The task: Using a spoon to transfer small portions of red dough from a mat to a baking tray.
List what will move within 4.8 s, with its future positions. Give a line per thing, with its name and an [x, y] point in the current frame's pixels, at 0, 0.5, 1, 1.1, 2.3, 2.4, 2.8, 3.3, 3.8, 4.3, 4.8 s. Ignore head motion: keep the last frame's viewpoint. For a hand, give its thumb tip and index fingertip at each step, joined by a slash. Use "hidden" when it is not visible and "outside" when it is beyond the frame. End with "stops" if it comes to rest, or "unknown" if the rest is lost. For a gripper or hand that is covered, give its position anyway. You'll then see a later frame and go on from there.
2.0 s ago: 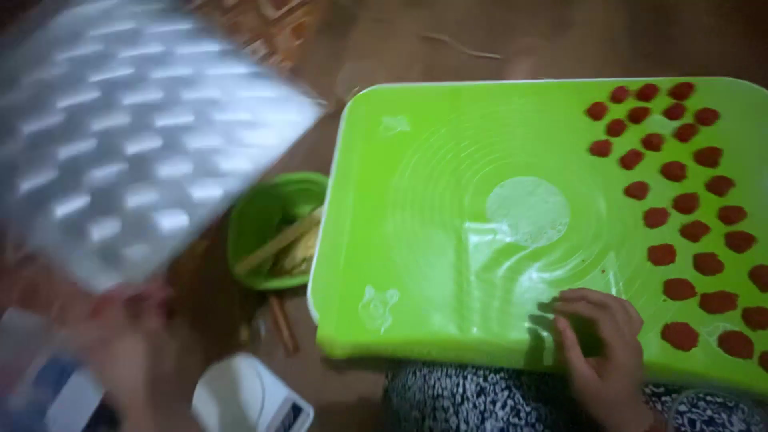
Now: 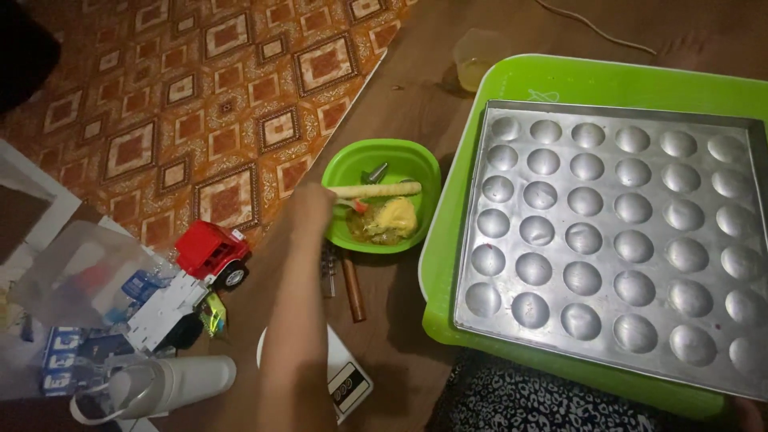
square metal baking tray with round dimples: [612, 240] [612, 240] [612, 240] [612, 240] [648, 251] [624, 243] [615, 230] [641, 267] [715, 277] outside outside
red silicone pastry brush with clear handle: [353, 205] [366, 199] [374, 203] [361, 203] [360, 223] [361, 219] [313, 251] [339, 268] [371, 255] [378, 271] [675, 352]
left hand: [328, 198]/[324, 203] [326, 193]/[329, 194] [346, 201]/[347, 203] [309, 214]/[308, 208] [315, 262]/[328, 262] [318, 266]/[331, 263] [271, 306]/[282, 298] [290, 313]/[304, 308] [319, 302]/[330, 295] [326, 306]/[336, 298] [579, 328]/[586, 316]

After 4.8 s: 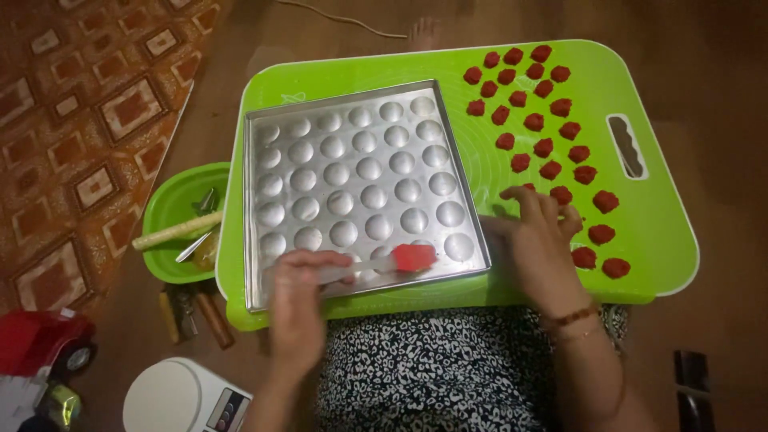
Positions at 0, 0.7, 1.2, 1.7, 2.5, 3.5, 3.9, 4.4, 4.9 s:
square metal baking tray with round dimples: [358, 194] [358, 194] [355, 207] [348, 217] [345, 211] [333, 221] [340, 217] stops
red silicone pastry brush with clear handle: [386, 262] [405, 254] [390, 222] [396, 234] [327, 224] [374, 178] [367, 160] [398, 161] [385, 150]
left hand: [305, 267]/[318, 258] [349, 249]/[361, 240] [322, 212]/[331, 205] [334, 230]/[343, 223] [265, 230]/[270, 222] [331, 162]/[334, 155] [327, 153]/[330, 146] [351, 140]/[354, 128] [351, 112]/[350, 108]
right hand: [487, 238]/[478, 225] [493, 238]/[486, 231] [479, 240]/[467, 231] [475, 244]/[467, 229] [475, 226]/[469, 216] [488, 227]/[476, 214] [483, 217]/[480, 223] [470, 228]/[472, 227] [465, 231]/[469, 230]

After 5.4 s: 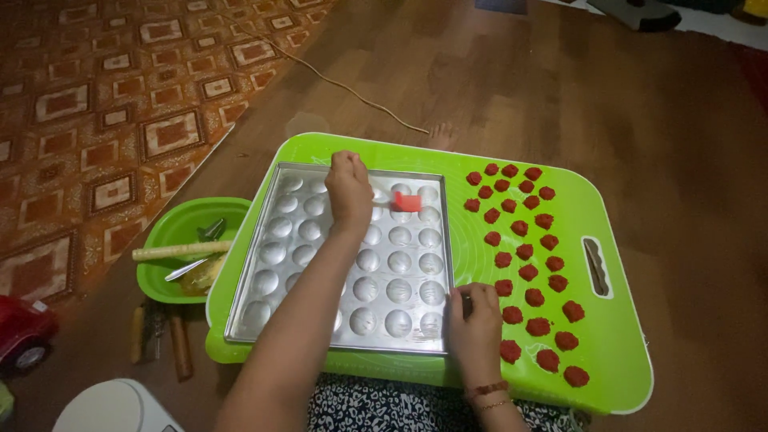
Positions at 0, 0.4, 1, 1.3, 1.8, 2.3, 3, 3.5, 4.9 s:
red silicone pastry brush with clear handle: [395, 203] [405, 187] [397, 173] [422, 198] [428, 322] [310, 320] [394, 304] [412, 281] [416, 238]
left hand: [358, 157]/[360, 159] [372, 152]/[372, 150] [362, 132]/[362, 128] [389, 162]/[387, 158] [408, 278]/[404, 270] [296, 277]/[295, 270] [367, 270]/[368, 264] [375, 245]/[378, 241] [385, 204]/[384, 197]

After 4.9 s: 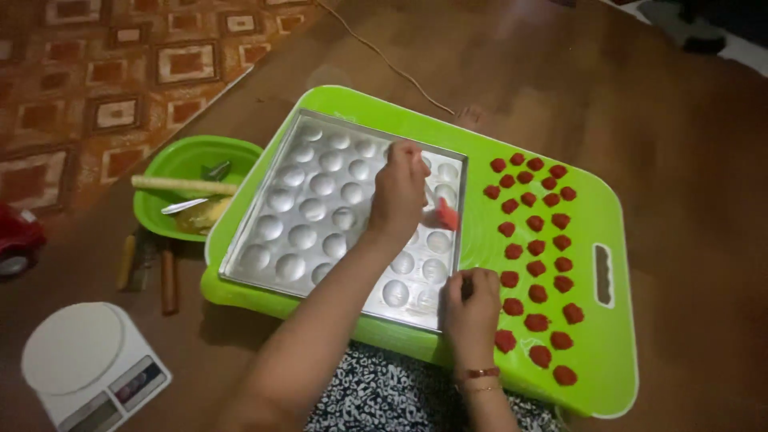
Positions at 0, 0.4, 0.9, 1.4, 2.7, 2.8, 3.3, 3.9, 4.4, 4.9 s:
red silicone pastry brush with clear handle: [438, 205] [407, 188] [416, 178] [427, 171] [404, 141] [408, 142] [373, 151] [331, 146] [327, 148] hidden
left hand: [415, 164]/[415, 157] [385, 135]/[386, 135] [393, 123]/[392, 120] [404, 117]/[404, 114] [396, 68]/[401, 96] [395, 76]/[388, 79] [355, 87]/[349, 89] [322, 80]/[314, 81] [317, 87]/[318, 85] [418, 143]/[430, 123]

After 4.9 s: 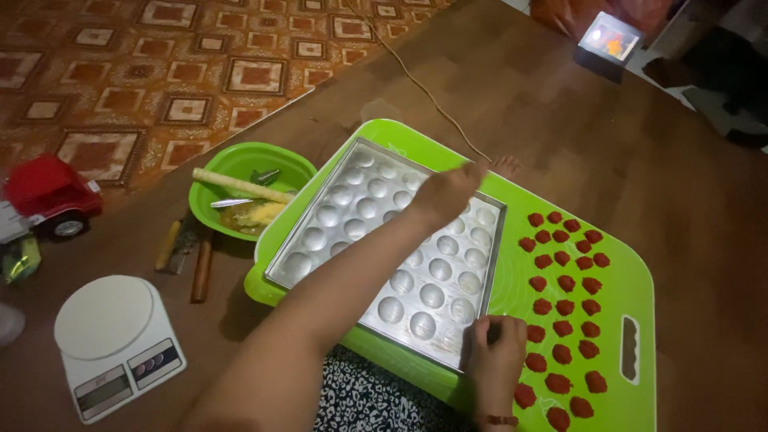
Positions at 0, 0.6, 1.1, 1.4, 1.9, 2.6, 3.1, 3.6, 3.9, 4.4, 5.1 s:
red silicone pastry brush with clear handle: hidden hidden [388, 172] [378, 173] [370, 186] [413, 207] [401, 227] [335, 212] [419, 259] hidden hidden
left hand: [466, 178]/[479, 162] [425, 142]/[423, 139] [399, 111]/[397, 107] [428, 172]/[438, 156] [362, 124]/[362, 127] [406, 153]/[402, 141] [464, 219]/[471, 205] [343, 152]/[338, 141] [491, 255]/[486, 242] [349, 193]/[354, 178] [358, 205]/[358, 206]

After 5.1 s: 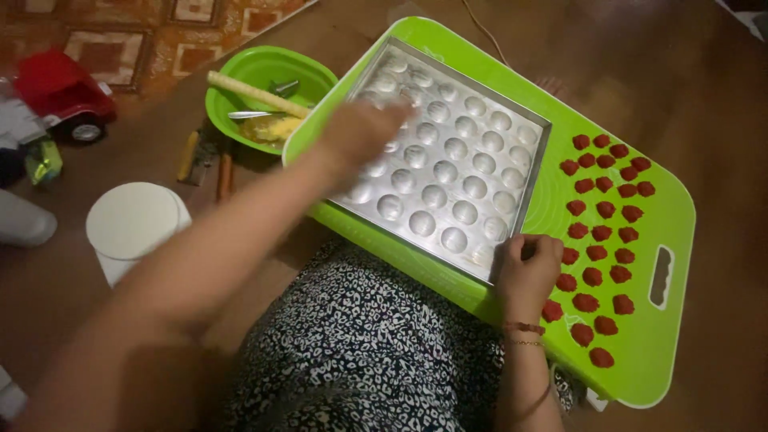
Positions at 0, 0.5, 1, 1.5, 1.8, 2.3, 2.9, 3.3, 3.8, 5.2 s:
square metal baking tray with round dimples: [437, 157] [435, 161] [438, 165] [440, 168] [432, 169] [436, 171] [432, 166] stops
red silicone pastry brush with clear handle: hidden [374, 194] hidden hidden hidden [389, 219] [514, 230] [537, 149] [405, 72] [467, 216]
left hand: [405, 113]/[402, 116] [393, 118]/[384, 119] [463, 161]/[472, 141] [433, 42]/[435, 30] [384, 77]/[374, 77] [385, 172]/[388, 162] [519, 157]/[516, 165] [540, 94]/[537, 98] [409, 28]/[405, 16] [479, 115]/[475, 158]
right hand: [518, 239]/[521, 244] [518, 243]/[521, 249] [517, 242]/[520, 248] [520, 241]/[520, 250] [515, 243]/[519, 249] [521, 244]/[522, 251] [535, 242]/[520, 253] [521, 247]/[521, 255] stops

